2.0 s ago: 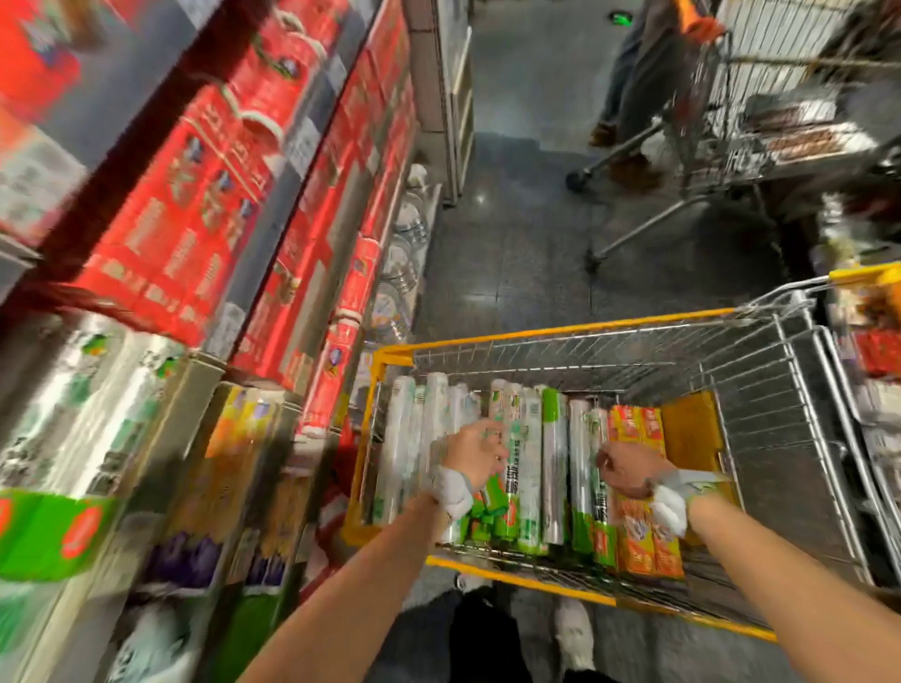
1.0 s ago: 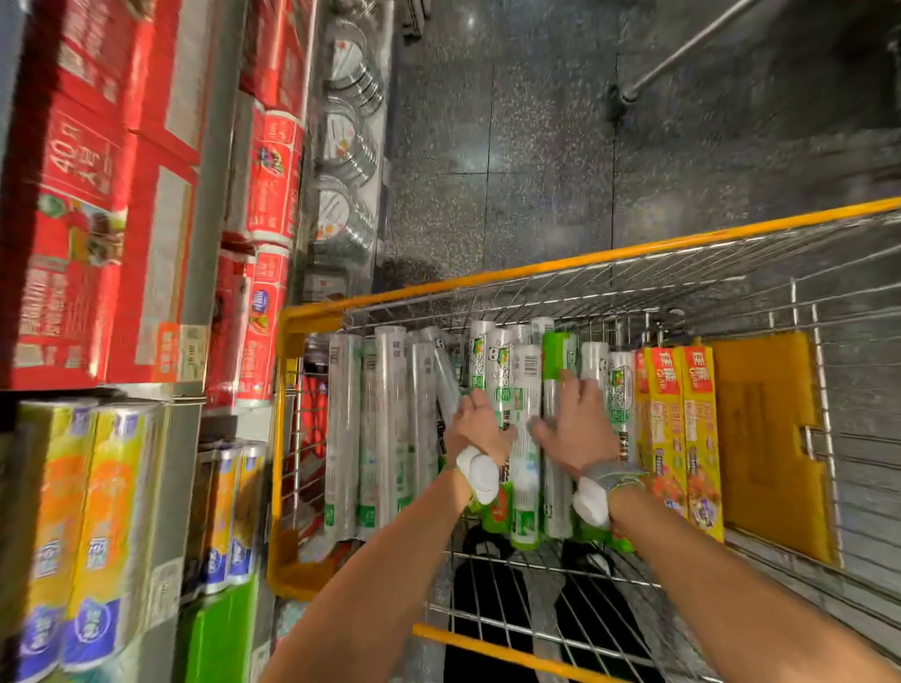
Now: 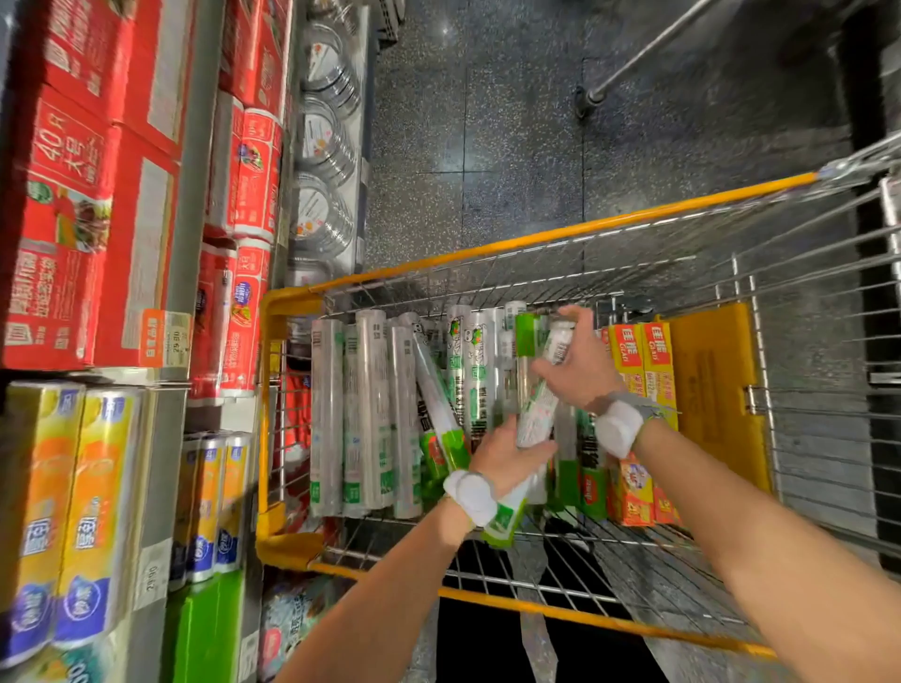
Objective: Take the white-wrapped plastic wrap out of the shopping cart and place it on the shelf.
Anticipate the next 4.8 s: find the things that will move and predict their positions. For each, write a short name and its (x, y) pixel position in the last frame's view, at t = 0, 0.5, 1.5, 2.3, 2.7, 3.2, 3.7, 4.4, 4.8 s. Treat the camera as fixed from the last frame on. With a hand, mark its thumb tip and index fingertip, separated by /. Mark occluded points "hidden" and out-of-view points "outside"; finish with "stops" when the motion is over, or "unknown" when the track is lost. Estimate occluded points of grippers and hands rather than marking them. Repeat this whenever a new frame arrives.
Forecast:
panda-print roll with green end: (535, 427) (568, 436) (572, 402) (572, 402) (572, 402) (572, 402) (572, 402) (572, 402) hidden
panda-print roll with green end: (438, 406) (438, 406) (457, 405) (439, 390) (439, 390) hidden hidden hidden hidden
white plastic wrap roll with green lettering: (374, 408) (374, 408) (374, 408) (376, 402) (413, 421) (448, 432) (460, 431) (408, 448) outside
white plastic wrap roll with green lettering: (327, 417) (327, 417) (327, 417) (327, 417) (327, 417) (326, 409) (360, 428) (322, 540) outside
left hand: (557, 445)/(535, 424) (560, 459)/(554, 430) (506, 457)/(471, 408) (401, 431)/(357, 401) (438, 453)/(401, 415) (354, 442)/(323, 411) (382, 429)/(338, 406) (356, 537)/(362, 509) outside
right hand: (528, 360)/(556, 318) (556, 419)/(566, 403) (512, 409)/(518, 400) (496, 425)/(497, 417) (395, 409)/(423, 406) (429, 411)/(442, 401) (419, 390)/(440, 381) (339, 378)/(351, 382) outside

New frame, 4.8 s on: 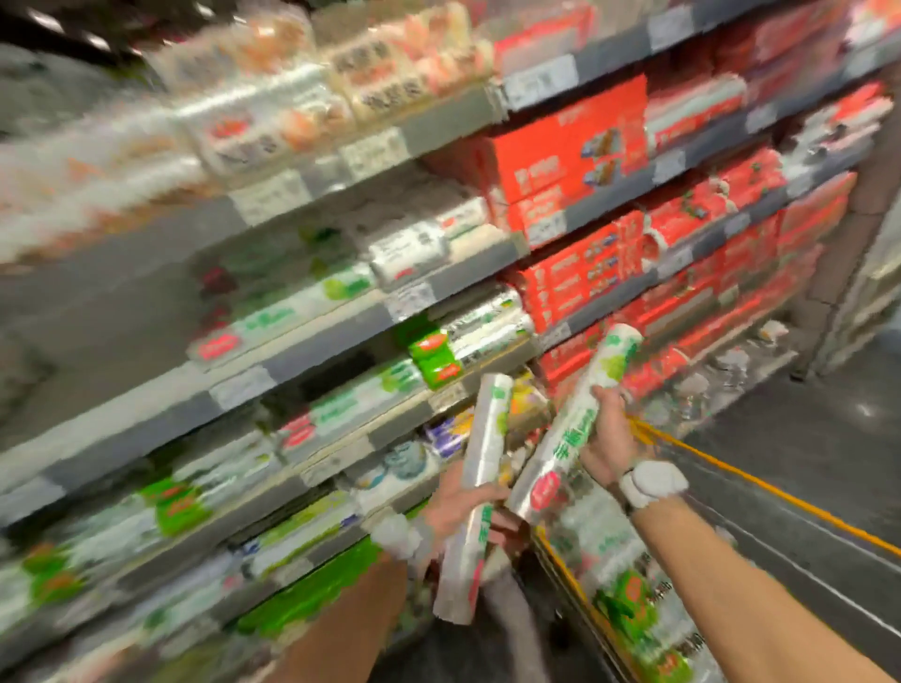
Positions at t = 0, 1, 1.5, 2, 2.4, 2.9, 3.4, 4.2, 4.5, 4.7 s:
white plastic wrap roll with green lettering: (576, 423) (217, 359) (246, 309) (217, 291) (220, 271) (233, 263) (235, 258) (227, 264) (225, 266) (210, 272)
white plastic wrap roll with green lettering: (474, 497) (53, 487) (132, 414) (133, 378) (159, 365) (154, 342) (148, 340) (153, 339) (141, 329) (137, 338)
left hand: (508, 497)/(496, 466) (61, 448)/(66, 441) (138, 368)/(120, 379) (116, 338)/(112, 350) (129, 333)/(135, 327) (135, 300)/(140, 302) (131, 297)/(138, 305) (127, 299)/(141, 307) (105, 315)/(103, 319) (90, 325)/(115, 330)
right hand: (588, 389)/(577, 398) (261, 305)/(313, 272) (295, 260)/(331, 253) (286, 245)/(317, 255) (271, 233)/(315, 230) (294, 232)/(312, 207) (304, 227)/(300, 205) (299, 229)/(295, 222) (289, 232)/(290, 216) (266, 255)/(267, 250)

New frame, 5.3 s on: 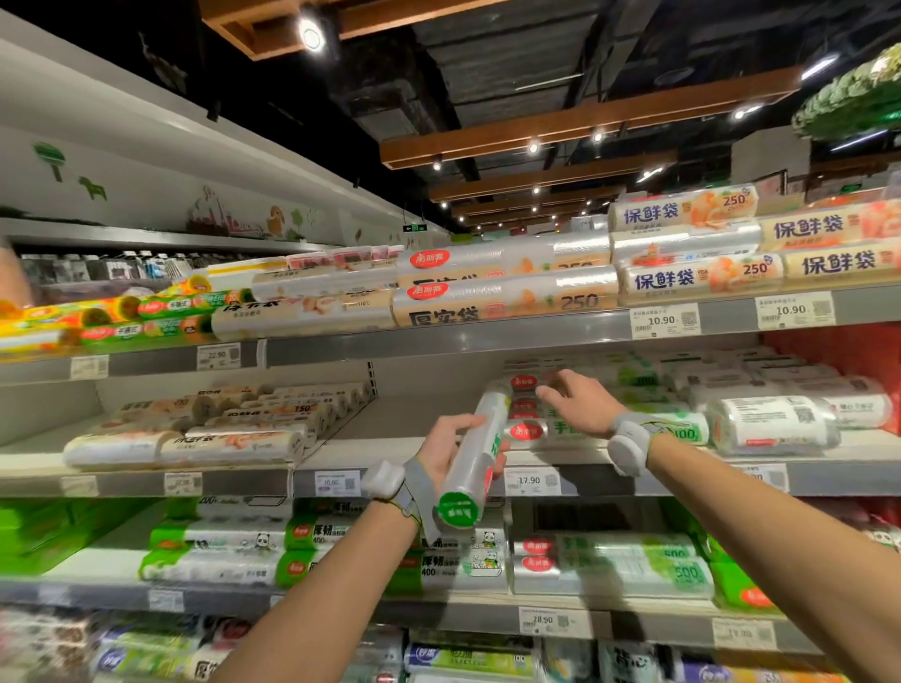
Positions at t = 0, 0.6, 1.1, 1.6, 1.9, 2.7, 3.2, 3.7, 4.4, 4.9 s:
white plastic wrap roll with green lettering: (476, 453) (535, 407) (569, 391) (572, 390) stops
left hand: (495, 425)/(507, 442) (481, 421)/(480, 408) (488, 398)/(484, 404) (512, 390)/(505, 393) (505, 390)/(502, 388) (506, 390)/(501, 379) (514, 384)/(504, 380) (525, 385)/(504, 378) (524, 401)/(524, 411) (523, 397)/(510, 407)
right hand: (537, 384)/(551, 385) (622, 365)/(619, 381) (649, 382)/(654, 395) (638, 380)/(658, 383) (627, 373)/(651, 377) (621, 372)/(649, 377) (623, 379)/(656, 378) (630, 377)/(657, 377) (629, 391)/(650, 414) (610, 402)/(625, 402)

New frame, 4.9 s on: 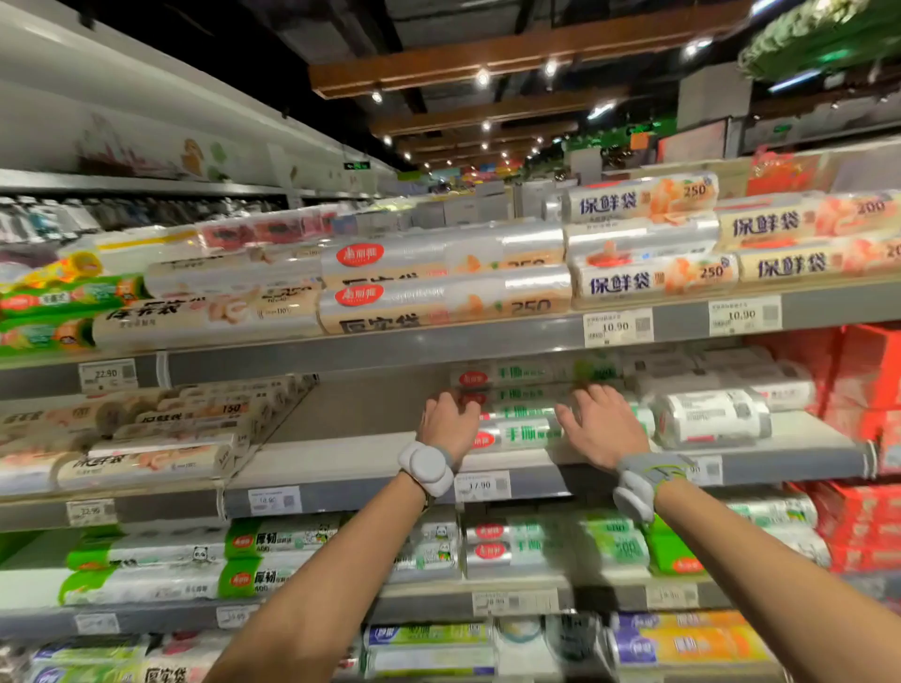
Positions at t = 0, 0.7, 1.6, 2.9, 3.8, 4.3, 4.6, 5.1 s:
white plastic wrap roll with green lettering: hidden hidden hidden outside outside outside (613, 599) (537, 476)
white plastic wrap roll with green lettering: hidden hidden hidden outside outside outside (430, 570) (387, 489)
left hand: (472, 404)/(460, 411) (473, 459)/(480, 422) outside outside outside outside/(652, 672) (482, 599)/(462, 564) (426, 473)/(410, 471)
right hand: (561, 406)/(576, 401) (558, 474)/(573, 445) outside outside outside outside (617, 562)/(621, 565) (594, 454)/(666, 443)

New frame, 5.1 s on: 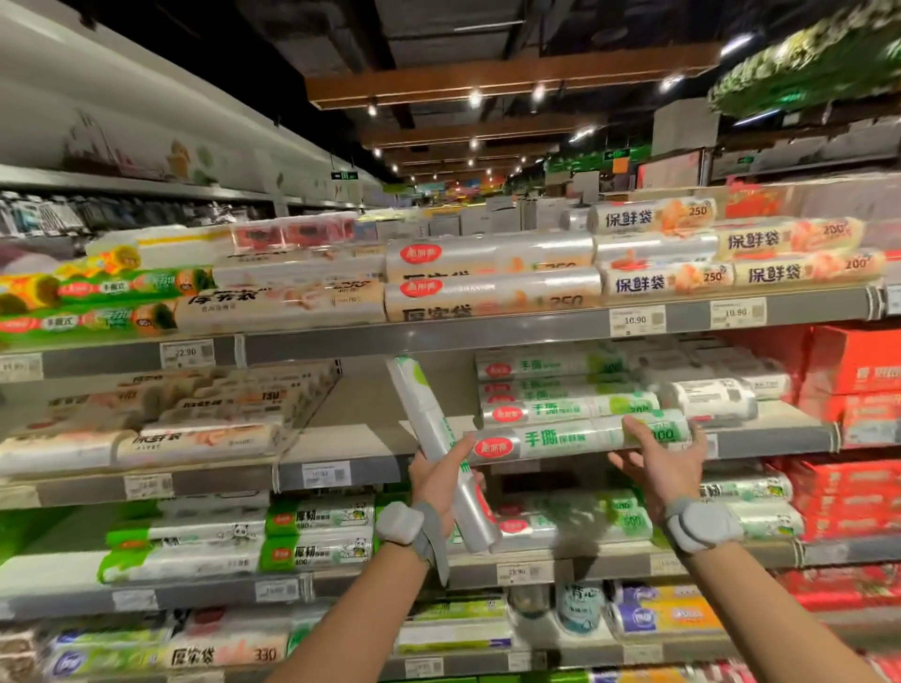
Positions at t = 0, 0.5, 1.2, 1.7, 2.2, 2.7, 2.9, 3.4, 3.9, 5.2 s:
white plastic wrap roll with green lettering: (577, 437) (575, 383) (556, 371) (553, 372) (555, 373) (551, 368) (558, 368) (558, 368) (558, 368) hidden
white plastic wrap roll with green lettering: (443, 453) (477, 415) (478, 404) (483, 406) (488, 409) (479, 414) (489, 430) (486, 475) (572, 403) (559, 376)
left hand: (481, 437)/(459, 439) (496, 385)/(466, 403) (479, 386)/(471, 389) (483, 386)/(480, 388) (491, 385)/(486, 387) (499, 391)/(480, 393) (511, 413)/(496, 416) (514, 492)/(512, 482) (490, 398)/(473, 403) (489, 390)/(487, 382)
right hand: (621, 419)/(676, 413) (623, 385)/(650, 373) (622, 372)/(633, 380) (609, 377)/(608, 356) (628, 370)/(612, 358) (604, 378)/(608, 361) (563, 388)/(557, 377) (529, 383)/(531, 370) (632, 384)/(646, 382) (632, 379)/(640, 379)

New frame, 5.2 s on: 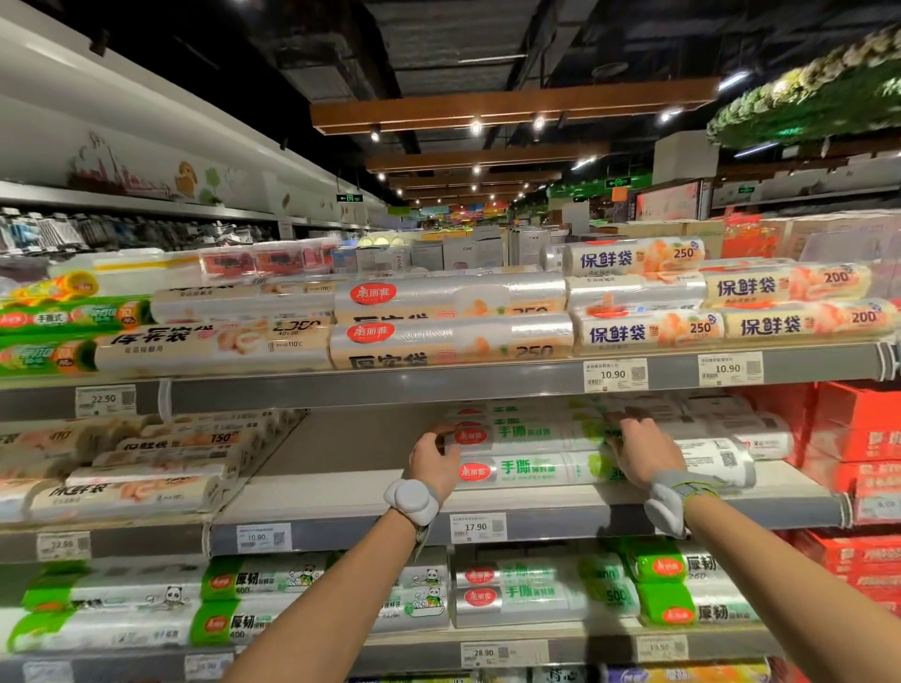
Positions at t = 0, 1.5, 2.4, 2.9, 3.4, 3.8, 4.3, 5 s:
left hand: (452, 444)/(453, 434) (480, 466)/(459, 446) (716, 668)/(723, 653) outside outside outside outside outside
right hand: (614, 437)/(623, 436) (596, 471)/(588, 444) (723, 663)/(710, 649) outside outside outside outside outside

